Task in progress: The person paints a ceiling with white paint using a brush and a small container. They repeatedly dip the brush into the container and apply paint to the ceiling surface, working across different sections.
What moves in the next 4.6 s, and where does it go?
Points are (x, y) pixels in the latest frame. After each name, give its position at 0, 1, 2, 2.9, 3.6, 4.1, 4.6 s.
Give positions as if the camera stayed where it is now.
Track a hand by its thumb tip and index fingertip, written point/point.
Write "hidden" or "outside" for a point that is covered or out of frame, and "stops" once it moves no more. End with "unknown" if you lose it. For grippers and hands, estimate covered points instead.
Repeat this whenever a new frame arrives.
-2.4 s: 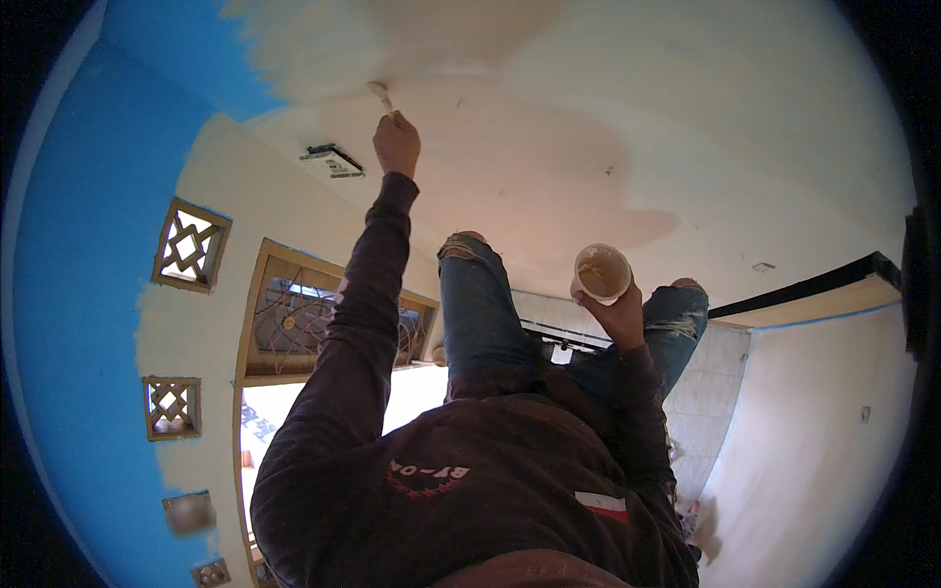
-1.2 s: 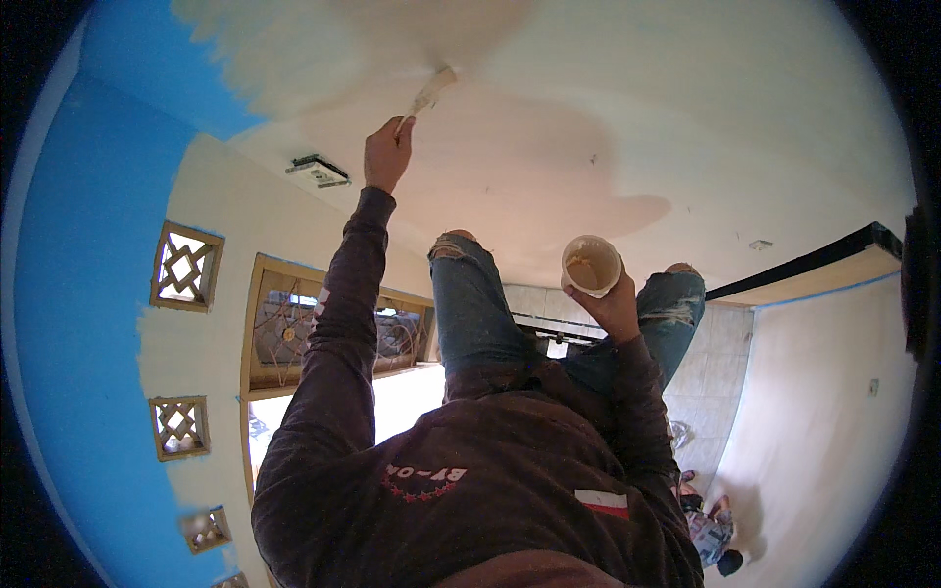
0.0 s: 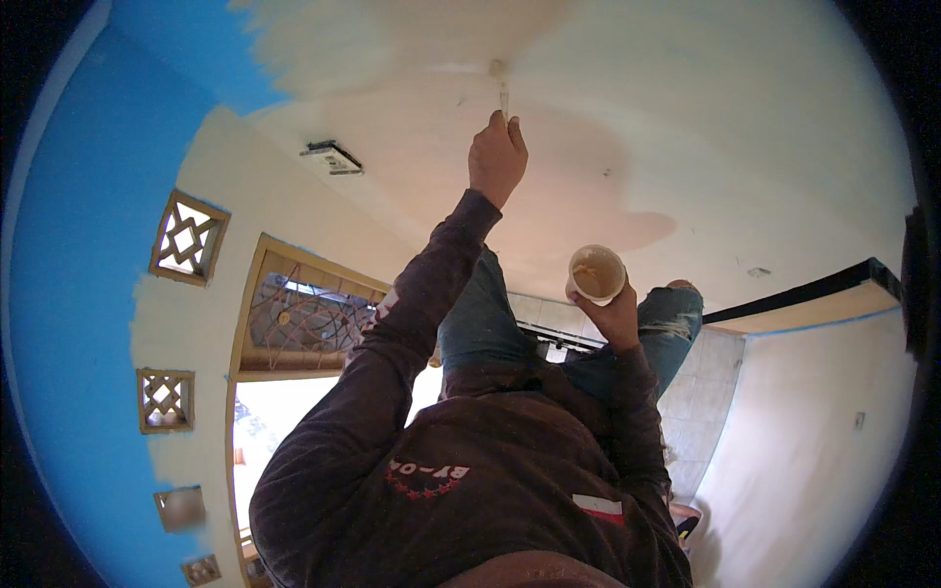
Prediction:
paintbrush with orange handle tip: (503, 94) (376, 84) (427, 76) (561, 267) (566, 262) (594, 255) (605, 255)
small white plastic paint cup: (597, 275) (595, 274) (595, 273) (544, 302) (545, 298) (570, 281) (547, 265)
left hand: (515, 121)/(506, 128) (382, 101)/(378, 109) (432, 103)/(431, 102) (562, 270)/(552, 261) (564, 263)/(566, 264) (566, 311)/(575, 255) (560, 295)/(548, 243)
right hand: (573, 295)/(599, 262) (573, 294)/(599, 260) (574, 294)/(601, 258) (536, 338)/(547, 279) (535, 331)/(555, 269) (553, 308)/(580, 256) (577, 295)/(592, 257)

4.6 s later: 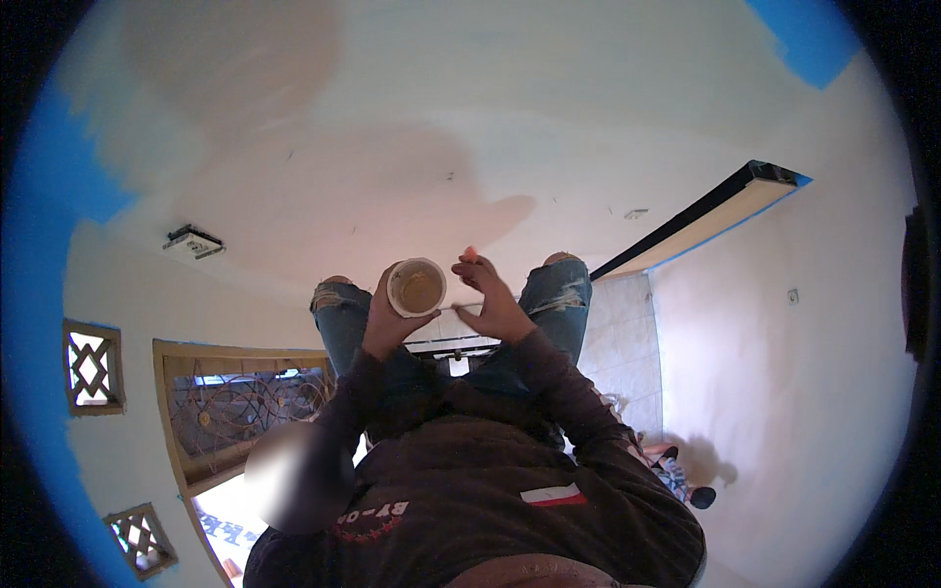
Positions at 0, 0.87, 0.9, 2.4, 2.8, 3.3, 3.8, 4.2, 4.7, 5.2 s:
paintbrush with orange handle tip: (469, 259) (529, 201) (537, 199) (525, 136) (628, 127) (689, 134) (494, 133) (637, 123) (694, 154) (508, 145)
right hand: (455, 305)/(457, 266) (542, 203)/(548, 197) (551, 201)/(557, 197) (542, 161)/(548, 144) (638, 143)/(635, 131) (683, 150)/(685, 144) (518, 155)/(518, 138) (646, 136)/(642, 127) (688, 164)/(689, 162) (521, 172)/(525, 157)

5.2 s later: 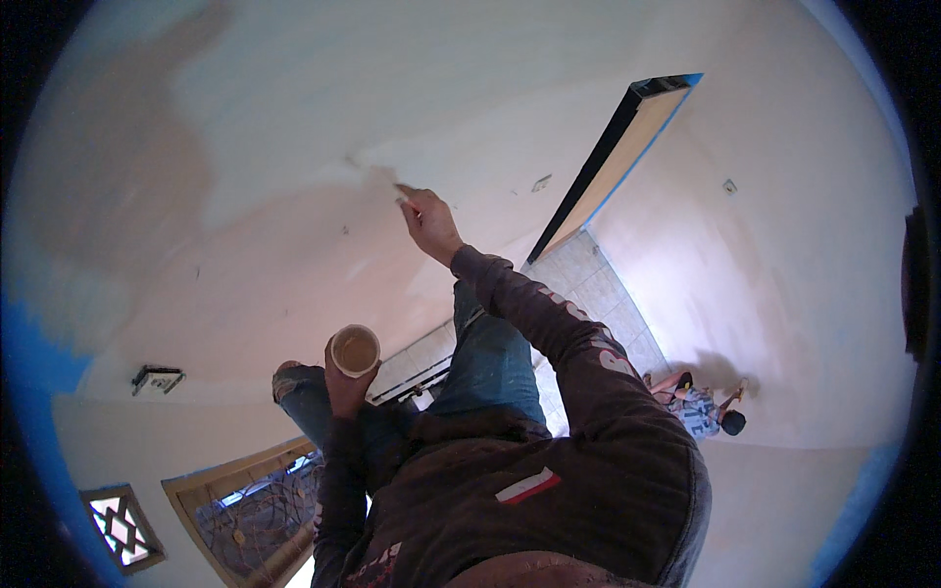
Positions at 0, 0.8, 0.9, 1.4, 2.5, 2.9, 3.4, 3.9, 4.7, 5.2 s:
paintbrush with orange handle tip: (379, 179) (524, 96) (543, 98) (383, 169) (461, 123) outside outside outside outside outside
right hand: (401, 199)/(400, 183) (537, 118)/(536, 111) (544, 118)/(545, 112) (412, 184)/(409, 169) (469, 149)/(471, 140) (418, 6)/(419, 7) outside outside outside outside

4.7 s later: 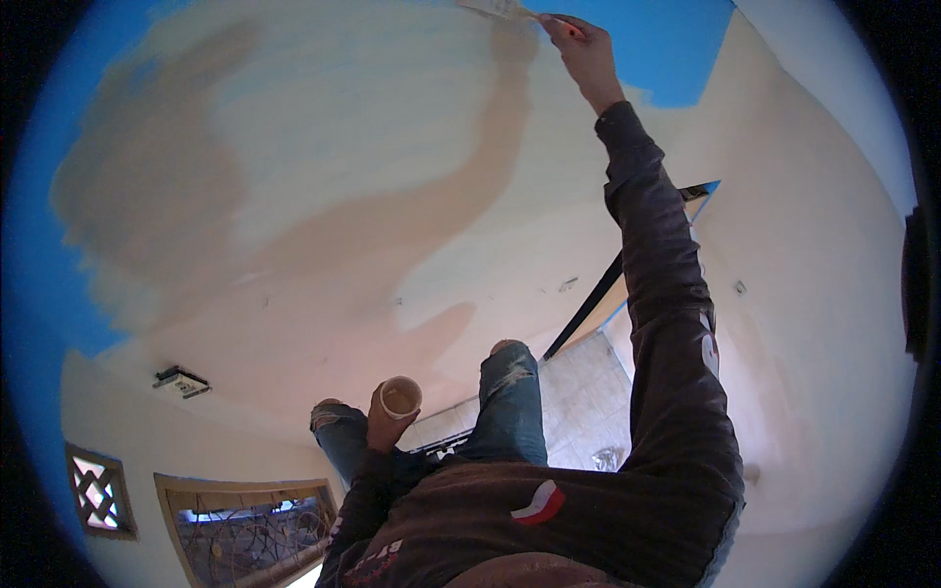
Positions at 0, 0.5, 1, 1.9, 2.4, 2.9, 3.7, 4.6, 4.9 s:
paintbrush with orange handle tip: (520, 13) (639, 80) (526, 171) (227, 65) hidden hidden (373, 178) (382, 342) (387, 348)
small white plastic paint cup: (400, 397) (406, 398) (389, 386) (407, 405) (410, 406) (402, 405) (371, 381) (390, 361) (398, 362)
left hand: (419, 412)/(390, 383) (423, 411)/(395, 384) (412, 400)/(375, 370) (426, 418)/(395, 391) (427, 418)/(396, 389) (421, 418)/(388, 391) (397, 394)/(356, 367) (420, 381)/(374, 335) (427, 383)/(381, 335)
right hand: (543, 25)/(542, 22) (647, 83)/(650, 86) (556, 175)/(545, 177) (264, 66)/(239, 47) (101, 101)/(88, 105) (181, 39)/(162, 40) (406, 159)/(403, 162) (383, 347)/(382, 332) (388, 353)/(387, 339)

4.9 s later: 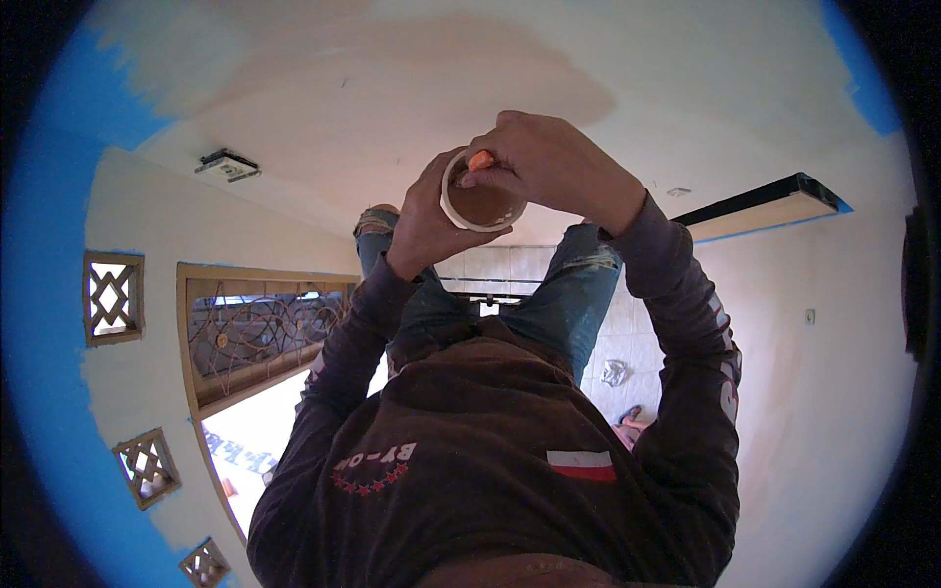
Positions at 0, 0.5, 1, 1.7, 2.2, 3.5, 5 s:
paintbrush with orange handle tip: (475, 169) (503, 143) (544, 153) (580, 83) (591, 74) (612, 78) hidden
small white plastic paint cup: (482, 191) (480, 177) (475, 169) (480, 76) (484, 72) (503, 68) (498, 120)
left hand: (507, 229)/(473, 151) (506, 212)/(471, 143) (504, 202)/(467, 138) (515, 111)/(478, 54) (520, 103)/(483, 52) (540, 104)/(500, 42) (516, 154)/(494, 97)
right hand: (474, 176)/(479, 158) (513, 128)/(518, 132) (585, 125)/(575, 138) (639, 69)/(618, 83) (647, 73)/(621, 81) (669, 86)/(647, 90) unknown

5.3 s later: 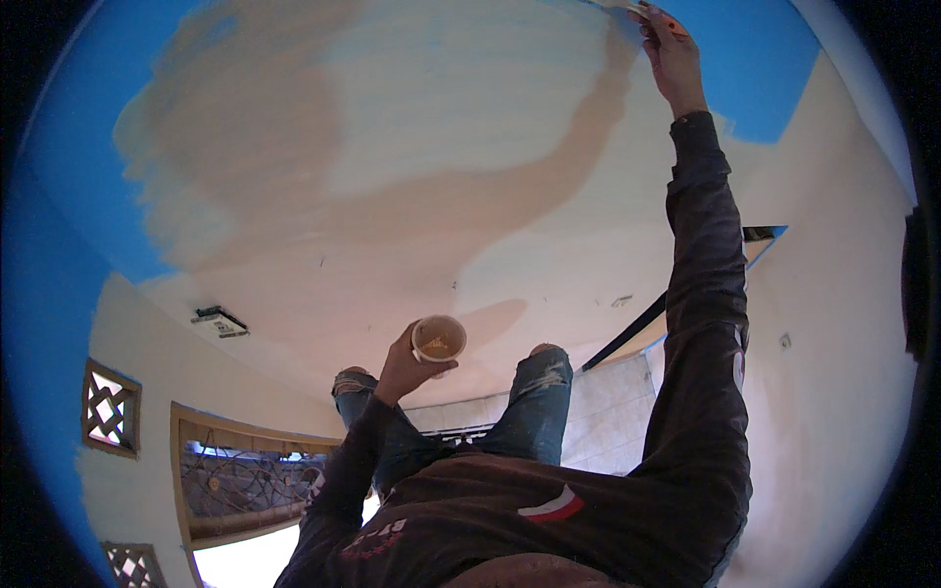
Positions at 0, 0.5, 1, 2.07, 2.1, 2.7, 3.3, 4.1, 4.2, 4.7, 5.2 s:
paintbrush with orange handle tip: (632, 7) (737, 52) outside (594, 15) (580, 12) (688, 46) (659, 34) (585, 19) (617, 33) (549, 5) (588, 10)
small white plastic paint cup: (438, 340) (432, 375) (438, 376) (440, 381) (440, 382) (433, 384) (441, 386) (438, 384) (441, 386) (447, 386) (438, 386)
left hand: (456, 365)/(435, 323) (448, 398)/(429, 358) (456, 400)/(439, 361) (455, 406)/(439, 366) (456, 407)/(439, 367) (448, 407)/(431, 368) (455, 410)/(438, 371) (453, 408)/(434, 369) (456, 410)/(437, 370) (463, 409)/(445, 369) (455, 408)/(437, 368)
right hand: (659, 15)/(644, 13) (761, 67)/(752, 61) outside (638, 24)/(624, 18) (623, 21)/(610, 15) (710, 60)/(704, 54) (677, 52)/(670, 37) (610, 43)/(599, 22) (645, 58)/(636, 38) (582, 23)/(578, 5) (615, 24)/(615, 13)

